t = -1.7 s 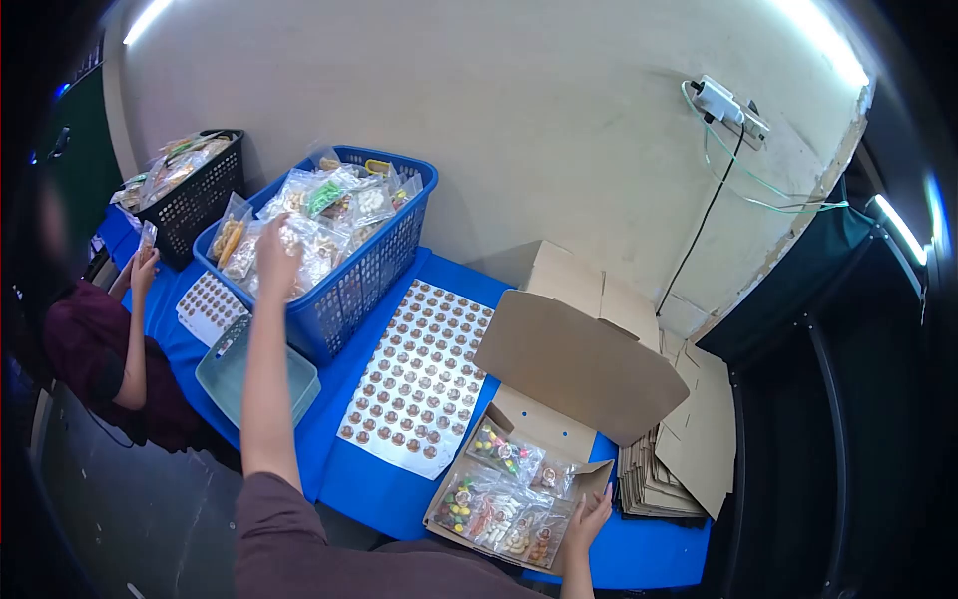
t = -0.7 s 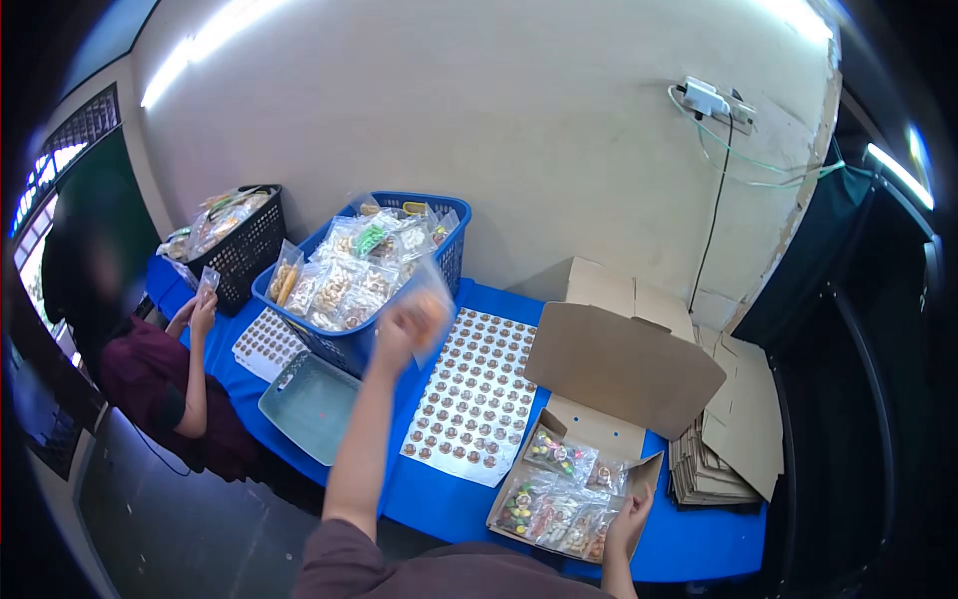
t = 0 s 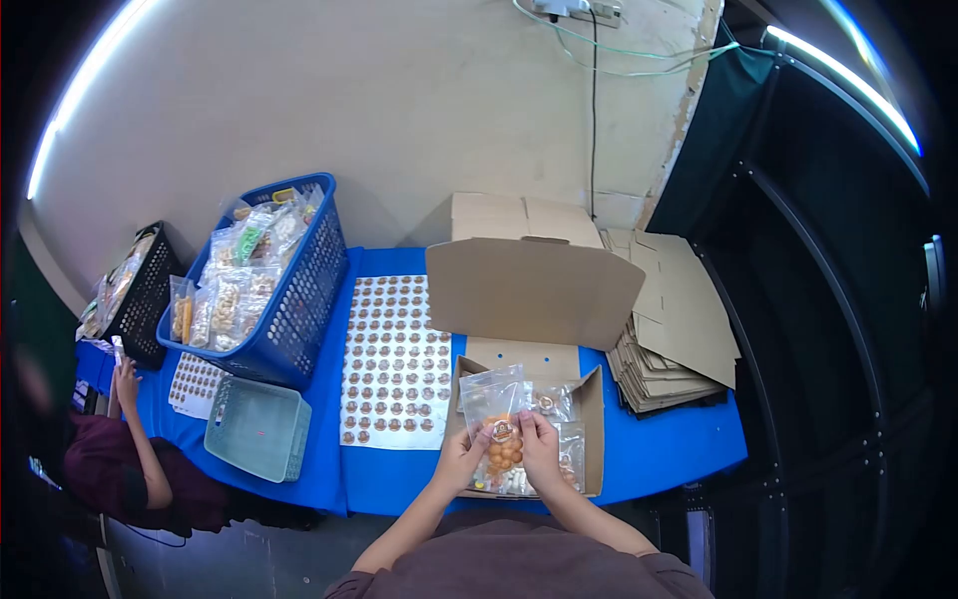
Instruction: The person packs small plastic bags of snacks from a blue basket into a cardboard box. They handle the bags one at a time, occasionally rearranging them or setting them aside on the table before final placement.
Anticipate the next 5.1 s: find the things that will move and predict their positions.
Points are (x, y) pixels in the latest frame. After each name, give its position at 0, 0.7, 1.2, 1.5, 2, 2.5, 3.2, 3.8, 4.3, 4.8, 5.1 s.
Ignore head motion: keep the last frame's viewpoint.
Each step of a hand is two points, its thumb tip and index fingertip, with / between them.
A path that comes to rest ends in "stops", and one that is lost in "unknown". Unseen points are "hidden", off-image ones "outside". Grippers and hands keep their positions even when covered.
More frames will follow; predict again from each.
clear bag of orange snack balls: (498, 424) (508, 439) (506, 448) (500, 450) (517, 447) (514, 447) (514, 449) (509, 457) (523, 456) stops
left hand: (485, 428)/(492, 431) (500, 433)/(505, 422) (500, 442)/(504, 424) (487, 441)/(490, 425) (524, 468)/(512, 428) (523, 469)/(514, 431) (514, 459)/(511, 433) (493, 452)/(495, 442) (530, 473)/(513, 436) (513, 452)/(512, 438) (516, 455)/(514, 439)
right hand: (523, 415)/(509, 426) (524, 439)/(513, 418) (517, 452)/(505, 429) (516, 447)/(500, 431) (518, 454)/(513, 431) (516, 454)/(511, 434) (532, 449)/(515, 436) (529, 452)/(507, 440) (534, 442)/(524, 441) (534, 451)/(517, 449) (535, 449)/(521, 442)

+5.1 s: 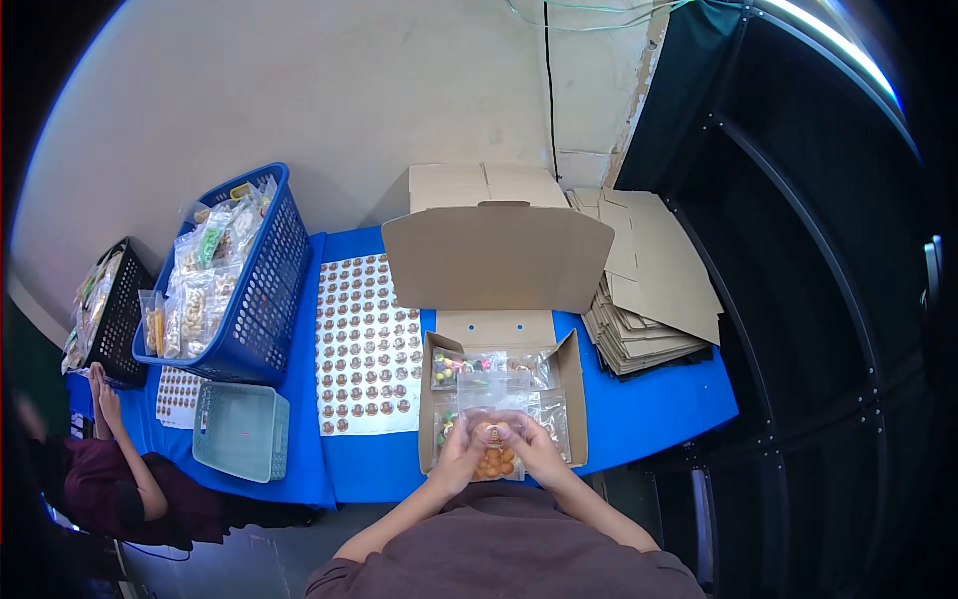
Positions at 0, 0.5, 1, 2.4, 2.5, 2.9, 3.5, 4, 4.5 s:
clear bag of orange snack balls: (494, 436) (491, 435) (497, 434) (524, 387) (486, 403) (476, 441) (484, 420) stops
left hand: (489, 432)/(485, 415) (502, 447)/(482, 404) (448, 401)/(459, 405) (466, 419)/(449, 369) (498, 431)/(474, 375) (468, 416)/(479, 409) (461, 409)/(476, 408) (479, 425)/(479, 412) (475, 433)/(449, 394)
right hand: (507, 425)/(492, 418) (512, 418)/(508, 419) (531, 420)/(509, 408) (544, 386)/(536, 373) (493, 416)/(491, 397) (489, 414)/(484, 406) (476, 429)/(504, 386) (483, 417)/(482, 404) (499, 411)/(488, 412)

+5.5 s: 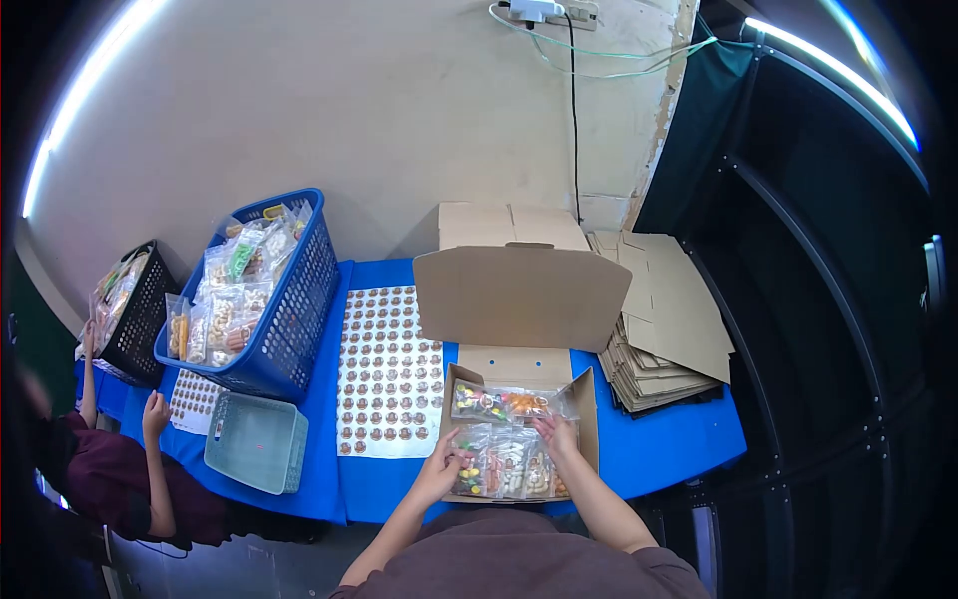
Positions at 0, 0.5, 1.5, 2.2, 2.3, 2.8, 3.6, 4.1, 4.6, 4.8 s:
clear bag of brown snacks: hidden hidden hidden (242, 303) (234, 302) (332, 416) (434, 452) (473, 458) (530, 460) (511, 445)
left hand: (462, 456)/(457, 431) (311, 375)/(303, 354) (253, 355)/(247, 317) (236, 300)/(239, 292) (218, 286)/(219, 276) (309, 398)/(312, 381) (422, 470)/(428, 454) (462, 458)/(467, 447) (523, 473)/(522, 458) (516, 457)/(510, 444)
right hand: (553, 415)/(554, 414) (570, 428)/(579, 417) (553, 445)/(549, 440) (540, 425)/(537, 419) (542, 426)/(539, 420) (431, 415)/(435, 395) (437, 467)/(432, 459) (481, 456)/(471, 437) (551, 425)/(544, 423) (528, 453)/(520, 453)

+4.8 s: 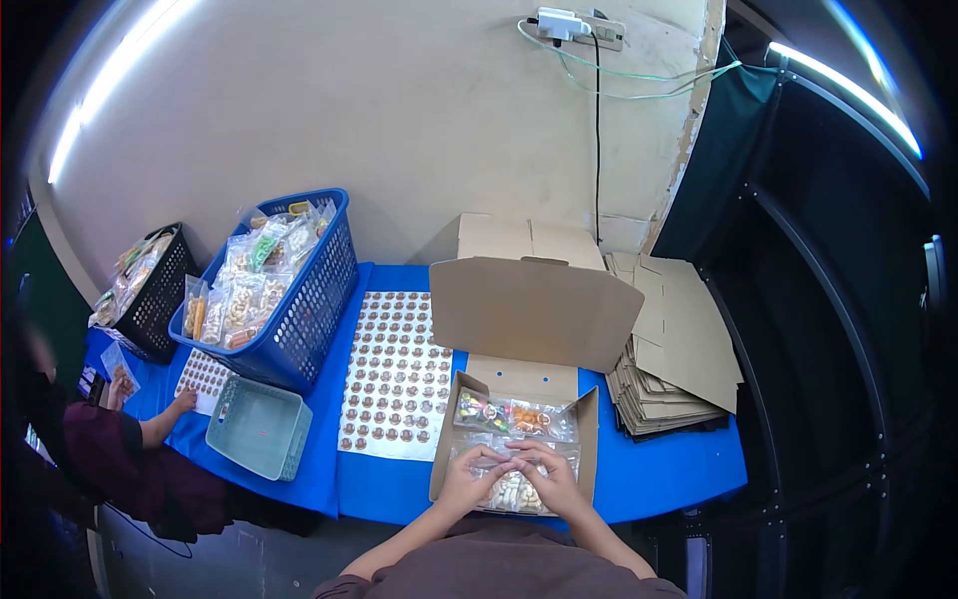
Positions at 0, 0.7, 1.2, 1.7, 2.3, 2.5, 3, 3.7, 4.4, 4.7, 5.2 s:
clear bag of brown snacks: (506, 454) (503, 436) (491, 473) (506, 428) (488, 462) (487, 453) (498, 456) (504, 456) (493, 445) stops
left hand: (509, 466)/(505, 453) (506, 468)/(498, 423) (493, 454)/(494, 446) (464, 438)/(469, 417) (484, 458)/(486, 456) (468, 449)/(476, 444) (500, 463)/(503, 452) (505, 469)/(502, 447) (479, 456)/(480, 430) (502, 471)/(490, 433) (481, 456)/(492, 447)
right hand: (522, 463)/(514, 463) (517, 450)/(511, 424) (504, 447)/(504, 440) (531, 428)/(516, 423) (501, 453)/(498, 446) (518, 438)/(498, 445) (529, 430)/(511, 425) (518, 438)/(511, 437) (503, 451)/(495, 433) (497, 450)/(494, 427) (513, 444)/(502, 442)

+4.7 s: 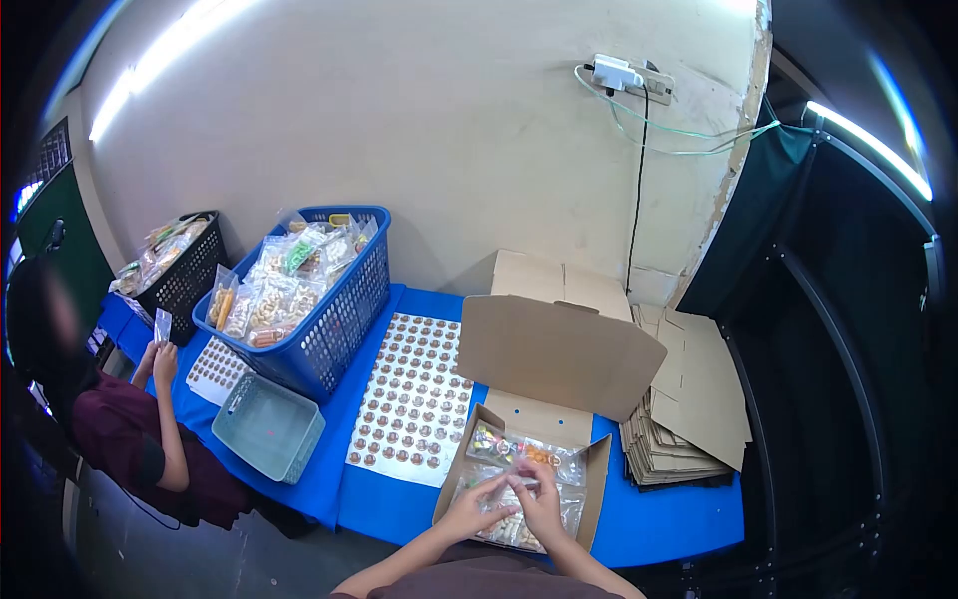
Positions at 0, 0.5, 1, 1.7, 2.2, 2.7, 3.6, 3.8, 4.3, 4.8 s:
clear bag of brown snacks: (510, 485) (506, 486) (502, 484) (512, 490) (518, 498) (489, 481) (491, 492) (543, 468) (507, 516) (500, 483)
left hand: (513, 505)/(506, 467) (493, 489)/(504, 482) (516, 500)/(506, 464) (514, 506)/(516, 489) (522, 521)/(518, 487) (459, 475)/(457, 462) (458, 497)/(477, 476) (478, 495)/(484, 457) (492, 497)/(508, 510) (411, 461)/(417, 443)
right hand: (510, 484)/(510, 462) (526, 480)/(515, 477) (513, 492)/(510, 467) (544, 472)/(538, 464) (538, 473)/(533, 469) (515, 484)/(505, 469) (524, 482)/(505, 474) (560, 476)/(546, 460) (537, 482)/(533, 482) (511, 489)/(507, 488)

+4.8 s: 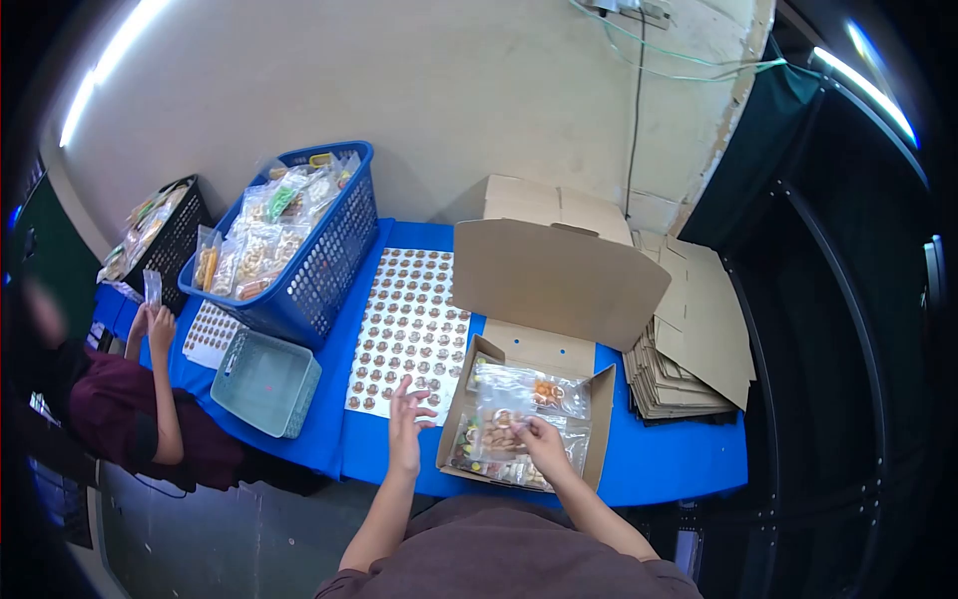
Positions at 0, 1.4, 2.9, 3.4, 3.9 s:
clear bag of brown snacks: (503, 419) (478, 438) stops
clear bag of reddish snack sticks: (256, 286) (256, 286) (200, 265) (206, 256) (206, 256)
left hand: (407, 401)/(413, 382) (256, 265)/(237, 262) (246, 252)/(238, 235) (258, 314)/(271, 293) (265, 308)/(277, 288)
right hand: (514, 425)/(510, 424) (496, 426)/(499, 427) (493, 419)/(496, 420) (523, 433)/(524, 433) (520, 429)/(523, 430)

